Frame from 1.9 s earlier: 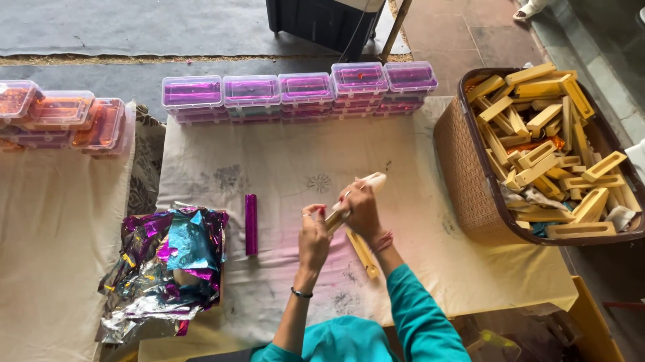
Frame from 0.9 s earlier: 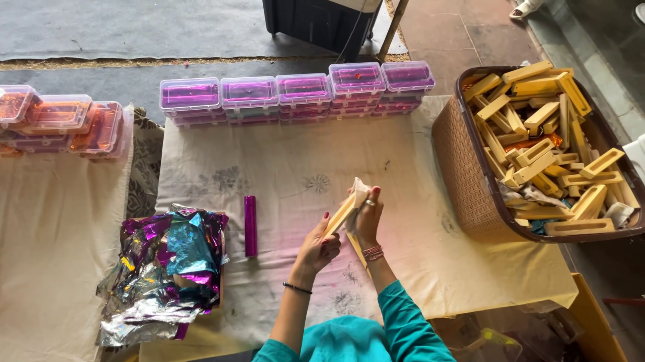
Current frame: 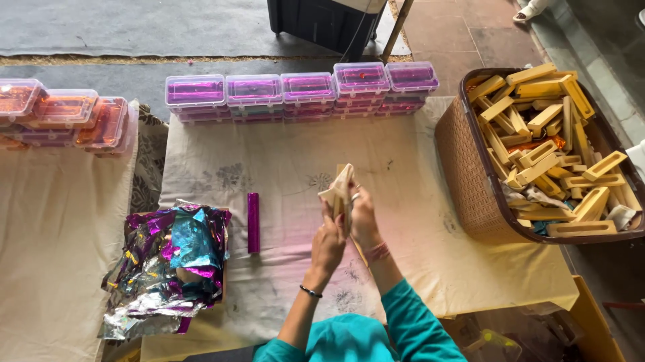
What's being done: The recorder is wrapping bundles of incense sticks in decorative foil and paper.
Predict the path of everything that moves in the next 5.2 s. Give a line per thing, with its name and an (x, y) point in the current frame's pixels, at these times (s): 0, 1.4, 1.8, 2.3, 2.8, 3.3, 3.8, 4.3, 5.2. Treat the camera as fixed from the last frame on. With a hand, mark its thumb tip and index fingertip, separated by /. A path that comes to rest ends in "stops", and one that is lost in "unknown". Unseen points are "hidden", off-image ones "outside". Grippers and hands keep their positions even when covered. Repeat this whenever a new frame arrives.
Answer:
slotted wooden block: (340, 198) (349, 207) (336, 201) (322, 222) (329, 205) (324, 211) (326, 207) (309, 200) (332, 196)
white wiping cloth: (338, 189) (359, 200) (347, 209) (348, 209) (342, 208) (342, 184) (343, 207) (353, 213) (336, 205)
left hand: (341, 216)/(324, 199) (336, 215)/(341, 205) (315, 217)/(320, 213) (297, 207)/(303, 201) (301, 205)/(328, 221) (295, 203)/(327, 218) (299, 205)/(319, 228) (294, 204)/(316, 206) (311, 209)/(325, 223)
right hand: (357, 181)/(340, 179) (363, 195)/(351, 185) (343, 209)/(338, 198) (357, 208)/(347, 207) (325, 223)/(321, 211) (339, 202)/(334, 202) (325, 226)/(320, 217) (371, 211)/(363, 200) (331, 222)/(322, 210)

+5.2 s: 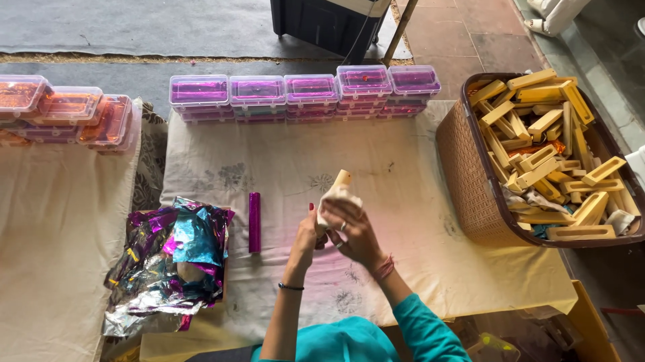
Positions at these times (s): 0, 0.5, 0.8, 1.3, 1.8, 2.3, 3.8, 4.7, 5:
slotted wooden block: (333, 196) (323, 212) (330, 212) (331, 210) (344, 205) (329, 201) (330, 204) (332, 197) (335, 205)
white wiping cloth: (338, 204) (338, 196) (345, 191) (344, 192) (357, 184) (328, 207) (337, 206) (331, 206) (342, 199)
left hand: (311, 209)/(325, 223) (306, 205)/(322, 221) (308, 206)/(326, 220) (313, 209)/(320, 231) (336, 217)/(335, 204) (306, 204)/(320, 201) (307, 208)/(322, 203) (313, 207)/(325, 200) (318, 208)/(327, 200)
right hand: (332, 221)/(323, 209) (330, 216)/(323, 208) (340, 212)/(331, 205) (333, 215)/(325, 208) (368, 180)/(363, 176) (336, 213)/(331, 204) (339, 212)/(331, 207) (341, 220)/(328, 213) (347, 214)/(334, 206)

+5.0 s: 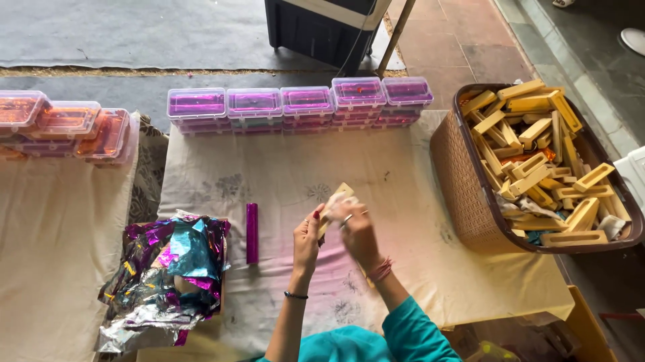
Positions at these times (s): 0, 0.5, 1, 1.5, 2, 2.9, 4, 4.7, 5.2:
slotted wooden block: (332, 210) (333, 201) (332, 212) (325, 199) (329, 208) (341, 199) (337, 222) (331, 207) (337, 206)
white wiping cloth: (339, 204) (325, 207) (353, 186) (317, 205) (334, 195) (338, 202) (361, 198) (326, 226) (351, 201)
left hand: (315, 213)/(324, 205) (310, 209)/(323, 205) (316, 212)/(328, 204) (306, 212)/(318, 208) (305, 210)/(321, 209) (326, 216)/(329, 207) (336, 230)/(323, 222) (331, 233)/(319, 210) (336, 223)/(347, 226)
right hand: (344, 219)/(331, 211) (336, 222)/(327, 213) (351, 206)/(341, 193) (326, 222)/(319, 211) (331, 210)/(328, 206) (344, 198)/(351, 192) (368, 205)/(358, 200) (339, 226)/(328, 213) (358, 200)/(348, 195)

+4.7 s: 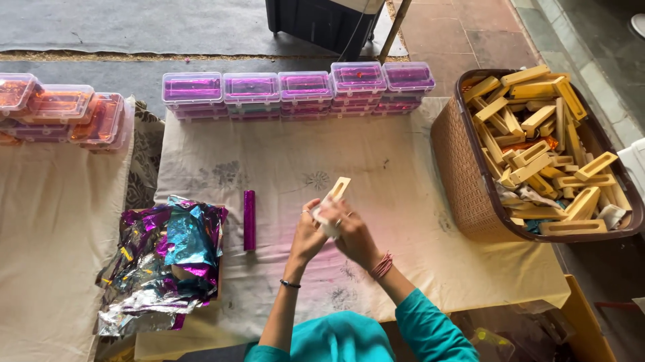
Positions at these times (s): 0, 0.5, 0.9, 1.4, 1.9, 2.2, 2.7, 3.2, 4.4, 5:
slotted wooden block: (333, 200) (338, 199) (324, 196) (329, 196) (342, 211) (327, 208) (307, 223) (344, 215) (357, 211) (339, 209)
white wiping cloth: (326, 218) (352, 194) (329, 206) (326, 201) (366, 190) (334, 215) (328, 236) (375, 186) (366, 193) (372, 205)
left hand: (332, 226)/(320, 202) (337, 216)/(348, 219) (318, 211)/(323, 200) (315, 213)/(331, 222) (328, 214)/(343, 212) (321, 222)/(331, 220) (295, 206)/(295, 198) (329, 213)/(323, 220) (348, 227)/(354, 236) (332, 215)/(339, 220)
right hand: (340, 219)/(329, 205) (359, 193)/(350, 189) (331, 221)/(326, 198) (332, 230)/(324, 201) (368, 185)/(357, 180) (335, 212)/(327, 206) (331, 234)/(325, 223) (379, 191)/(375, 177) (368, 203)/(360, 196) (374, 216)/(370, 202)

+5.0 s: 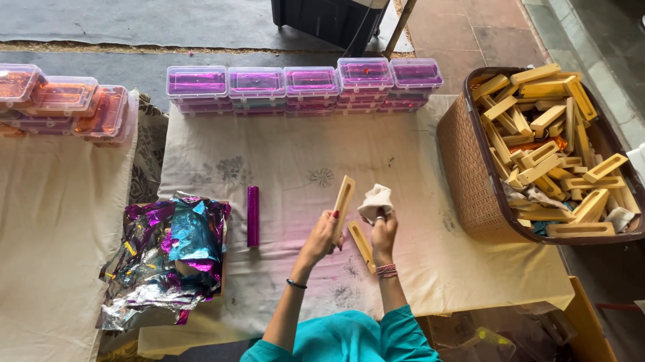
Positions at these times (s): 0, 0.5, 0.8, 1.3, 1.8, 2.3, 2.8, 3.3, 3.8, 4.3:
slotted wooden block: (342, 206) (349, 200) (344, 198) (342, 214) (304, 203) (306, 232) (341, 220) (288, 209) stops
slotted wooden block: (362, 247) (362, 247) (362, 247) (362, 247) (362, 247) (362, 247) (362, 247) (362, 247) (362, 247) (373, 223)
white wiping cloth: (375, 202) (349, 203) (345, 202) (355, 188) (314, 224) (323, 240) (377, 212) (400, 232) (398, 219) (416, 208)
left hand: (335, 212)/(341, 218) (344, 215)/(347, 226) (337, 213)/(342, 226) (327, 212)/(338, 234) (285, 218)/(306, 211) (290, 202)/(293, 211) (310, 212)/(323, 210) (286, 223)/(282, 219) (343, 236)/(354, 215) (362, 236)/(356, 223)
right hand: (377, 213)/(373, 199) (364, 198)/(354, 187) (355, 195)/(344, 195) (370, 185)/(351, 181) (312, 228)/(312, 214) (319, 246)/(317, 239) (379, 210)/(368, 211) (416, 234)/(407, 223) (407, 223)/(400, 211) (421, 215)/(422, 205)

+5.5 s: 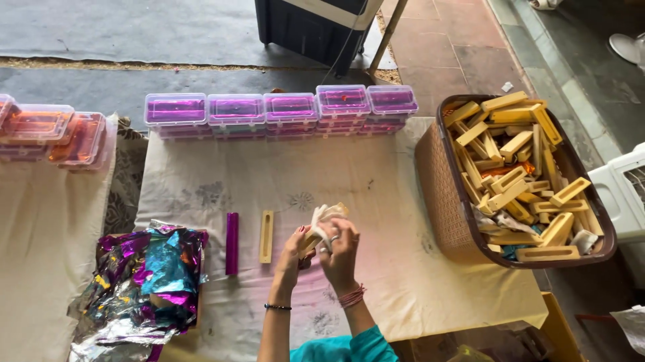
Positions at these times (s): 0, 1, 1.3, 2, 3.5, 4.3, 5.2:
white wiping cloth: (326, 222) (341, 230) (347, 218) (332, 219) (322, 234) (320, 231) (318, 237)
left hand: (300, 228)/(311, 231) (312, 236)/(325, 236) (312, 231)/(325, 230) (303, 229)/(316, 235) (304, 236)/(317, 234) (311, 236)/(321, 230) (307, 232)/(317, 240)
right hand: (325, 243)/(320, 224) (339, 249)/(339, 234) (350, 247)/(343, 227) (341, 238)/(331, 227) (333, 241)/(325, 237) (339, 234)/(335, 225) (320, 234)/(323, 227)

